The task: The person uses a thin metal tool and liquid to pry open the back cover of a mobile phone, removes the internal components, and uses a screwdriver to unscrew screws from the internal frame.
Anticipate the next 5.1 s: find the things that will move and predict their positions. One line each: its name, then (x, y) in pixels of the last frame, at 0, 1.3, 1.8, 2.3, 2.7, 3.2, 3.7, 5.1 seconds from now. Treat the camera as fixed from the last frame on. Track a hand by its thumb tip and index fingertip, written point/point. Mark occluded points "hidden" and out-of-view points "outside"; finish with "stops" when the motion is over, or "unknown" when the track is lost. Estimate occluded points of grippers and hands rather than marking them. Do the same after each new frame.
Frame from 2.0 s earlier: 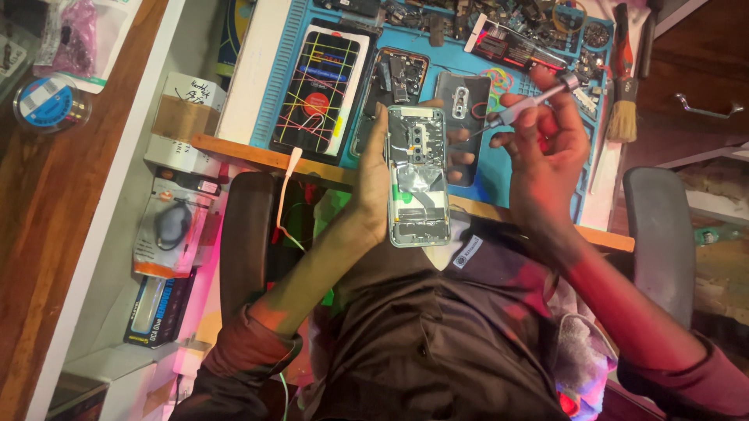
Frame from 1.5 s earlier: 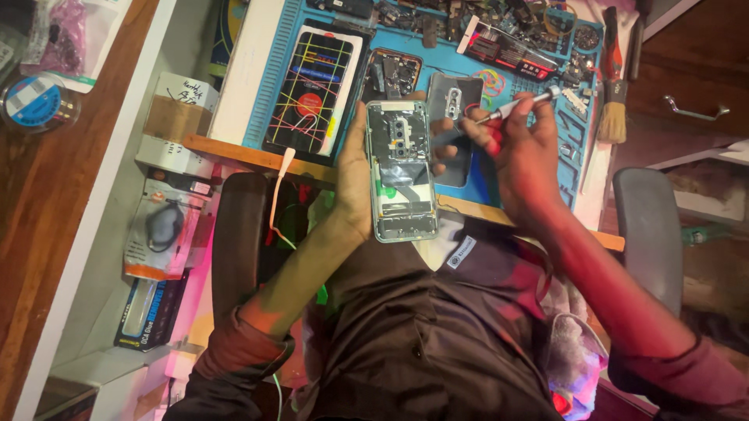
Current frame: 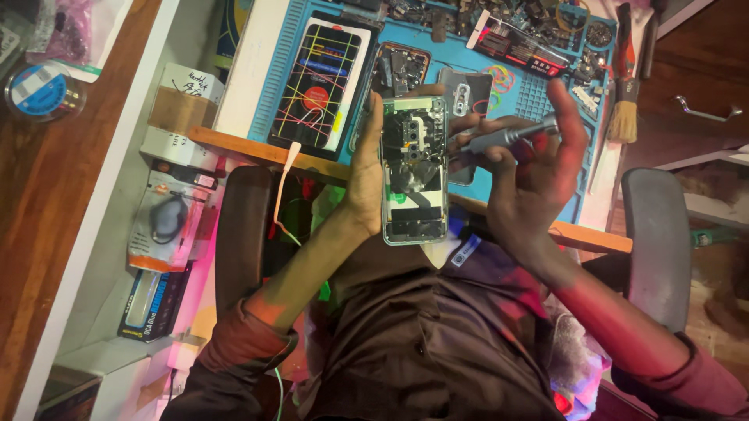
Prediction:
silver precision screwdriver: (503, 137) (465, 145) (463, 145) (459, 142) (462, 141) (464, 142) (464, 142) (527, 101)
left hand: (367, 97)/(440, 89) (375, 101)/(431, 95) stops
right hand: (493, 144)/(562, 93) (494, 140)/(485, 118) (495, 138)/(497, 104) (492, 140)/(498, 97) (500, 142)/(503, 91) (489, 146)/(505, 98) (500, 145)/(506, 96) (537, 103)/(536, 81)

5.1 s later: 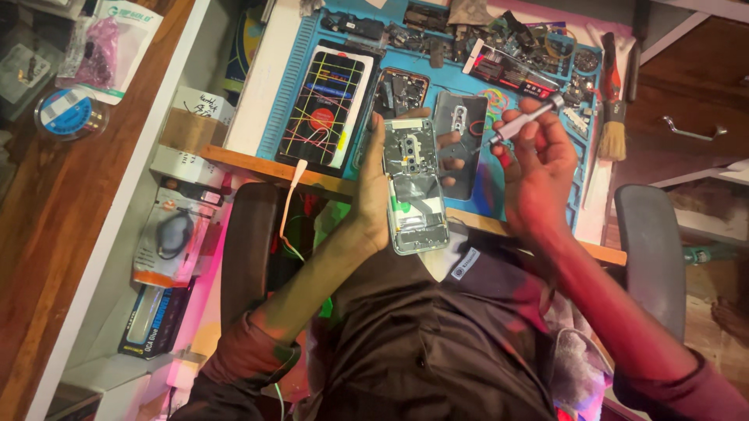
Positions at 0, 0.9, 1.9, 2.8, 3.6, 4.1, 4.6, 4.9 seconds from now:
silver precision screwdriver: (521, 122) (530, 128) (481, 154) (458, 174) (457, 167) stops
left hand: (372, 117)/(429, 113) (376, 119)/(434, 115) (387, 126)/(449, 122) (390, 123)/(443, 124) stops
right hand: (530, 123)/(528, 104) (539, 122)/(537, 114) (464, 164)/(513, 115) (481, 171)/(479, 156) (478, 159)/(477, 149) (453, 172)/(473, 159) (475, 165)/(477, 141) (457, 170)/(472, 154)

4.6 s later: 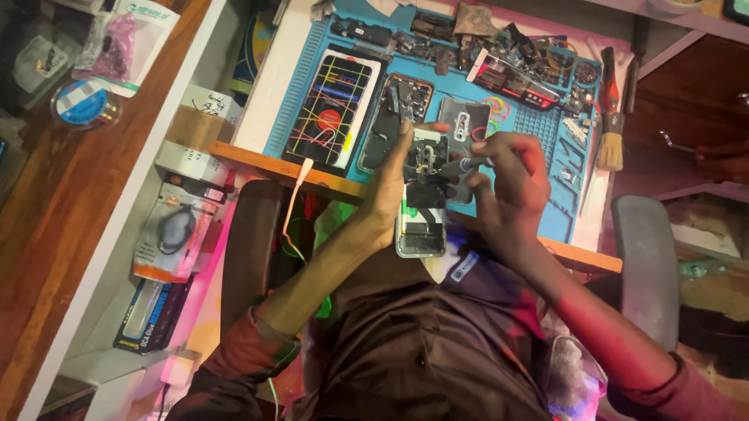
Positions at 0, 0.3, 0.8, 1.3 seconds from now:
right hand: (477, 169)/(481, 146) (460, 174)/(475, 158) (473, 172)/(475, 148) (478, 167)/(481, 141)

